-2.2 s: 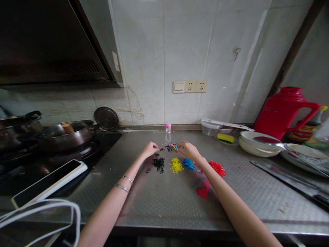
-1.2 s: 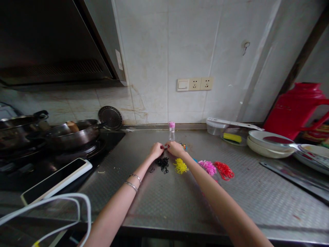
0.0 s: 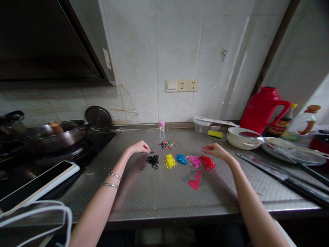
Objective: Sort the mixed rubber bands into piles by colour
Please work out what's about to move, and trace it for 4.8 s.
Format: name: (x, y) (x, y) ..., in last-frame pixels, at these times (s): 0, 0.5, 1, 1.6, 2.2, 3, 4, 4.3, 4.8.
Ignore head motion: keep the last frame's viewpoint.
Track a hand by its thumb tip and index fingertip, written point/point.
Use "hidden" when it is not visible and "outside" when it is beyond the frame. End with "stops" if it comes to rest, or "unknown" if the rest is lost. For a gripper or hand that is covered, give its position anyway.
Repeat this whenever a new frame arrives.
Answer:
left hand: (149, 153)/(150, 153) (152, 142)/(152, 144) (161, 147)/(160, 146) (165, 148)/(165, 147) (171, 148)/(172, 148) (160, 146)/(160, 146) (152, 145)/(152, 146) stops
right hand: (206, 152)/(202, 150) (207, 145)/(205, 144) (203, 147)/(201, 146) (202, 148)/(200, 147) (201, 148)/(198, 147) (199, 149)/(197, 148) (175, 146)/(172, 145) (173, 147)/(170, 144) (179, 146)/(177, 143)

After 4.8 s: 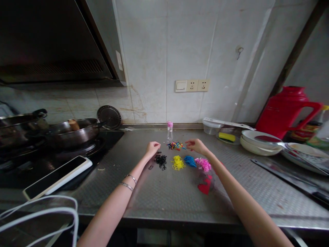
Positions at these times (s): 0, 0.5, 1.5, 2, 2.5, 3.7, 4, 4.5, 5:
blue rubber band: (185, 146) (193, 154) hidden hidden hidden hidden hidden hidden hidden
black rubber band: hidden hidden (169, 147) (168, 147) (160, 152) stops
red rubber band: hidden hidden hidden hidden hidden (178, 147) (178, 148) (189, 144) (213, 154)
left hand: (160, 145)/(161, 146) (160, 146)/(161, 147) (169, 148)/(169, 149) (167, 147)/(169, 148) (159, 153)/(160, 154) (158, 147)/(157, 149) (158, 148)/(157, 149) (158, 148)/(158, 150) (160, 149)/(159, 151)
right hand: (188, 147)/(185, 144) (194, 152)/(190, 150) (200, 150)/(195, 149) (200, 151)/(195, 150) (199, 152)/(194, 151) (180, 149)/(178, 149) (180, 149)/(178, 149) (190, 146)/(189, 144) (215, 156)/(213, 154)

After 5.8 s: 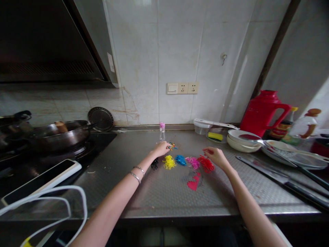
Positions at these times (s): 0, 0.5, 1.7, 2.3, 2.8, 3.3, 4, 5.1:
blue rubber band: hidden hidden hidden hidden hidden (172, 146) (186, 145) hidden
left hand: (170, 150)/(171, 148) (171, 150)/(172, 151) (169, 147)/(169, 148) (165, 150)/(166, 151) (156, 143)/(157, 146) (156, 144)/(157, 148) (157, 145)/(157, 149) (163, 149)/(164, 150)
right hand: (206, 152)/(203, 151) (206, 153)/(202, 152) (205, 153)/(202, 152) (203, 153)/(200, 152) (183, 146)/(180, 145) (175, 150)/(172, 148) (190, 146)/(187, 144) (179, 147)/(176, 144)

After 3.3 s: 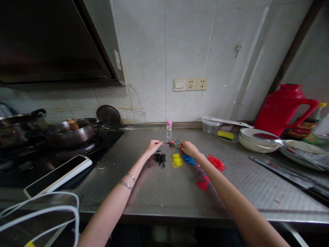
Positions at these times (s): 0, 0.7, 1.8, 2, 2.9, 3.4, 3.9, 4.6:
blue rubber band: (179, 144) (194, 143) hidden hidden hidden hidden hidden hidden
red rubber band: hidden hidden (183, 145) (192, 146) (219, 153) hidden hidden hidden
yellow rubber band: hidden hidden (170, 146) (172, 146) (182, 154) stops
left hand: (163, 142)/(164, 145) (164, 143)/(164, 146) (170, 147)/(171, 148) (173, 147)/(173, 148) (182, 154)/(182, 155) stops
right hand: (183, 148)/(179, 146) (198, 145)/(195, 142) (187, 146)/(183, 142) (196, 147)/(192, 143) (221, 155)/(217, 150) stops

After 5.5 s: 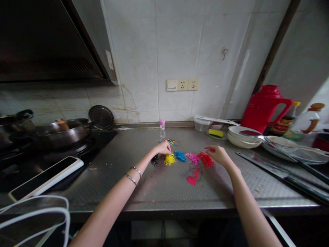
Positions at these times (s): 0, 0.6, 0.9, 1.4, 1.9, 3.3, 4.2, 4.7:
left hand: (171, 154)/(171, 155) (157, 139)/(159, 141) (156, 139)/(158, 141) (157, 140)/(160, 142) (156, 140)/(159, 142) (156, 142)/(158, 143) (163, 146)/(163, 146) (162, 145)/(164, 146)
right hand: (209, 151)/(205, 149) (175, 145)/(171, 143) (171, 145)/(169, 145) (167, 145)/(167, 148) (171, 145)/(170, 147) (186, 137)/(185, 139) (203, 141)/(201, 140) (204, 140)/(202, 139)

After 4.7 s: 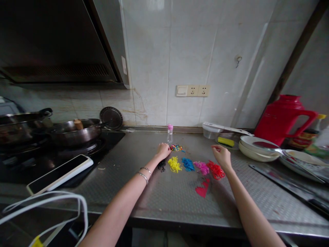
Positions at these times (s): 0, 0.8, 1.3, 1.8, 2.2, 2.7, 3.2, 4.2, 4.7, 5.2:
pink rubber band: (171, 149) (188, 151) (200, 155) hidden hidden hidden hidden hidden hidden hidden
red rubber band: hidden hidden hidden hidden hidden hidden (181, 147) (212, 155) hidden hidden
left hand: (170, 150)/(171, 151) (187, 150)/(188, 151) (200, 154)/(199, 152) (162, 142)/(164, 144) (155, 144)/(157, 144) (152, 145)/(155, 145) (151, 148)/(154, 146) stops
right hand: (214, 149)/(211, 147) (218, 148)/(215, 145) (211, 158)/(208, 157) (209, 164)/(208, 164) (211, 162)/(210, 163) (201, 152)/(198, 151) (183, 148)/(180, 148) (215, 158)/(212, 154) (221, 160)/(219, 159) (223, 161)/(220, 159)

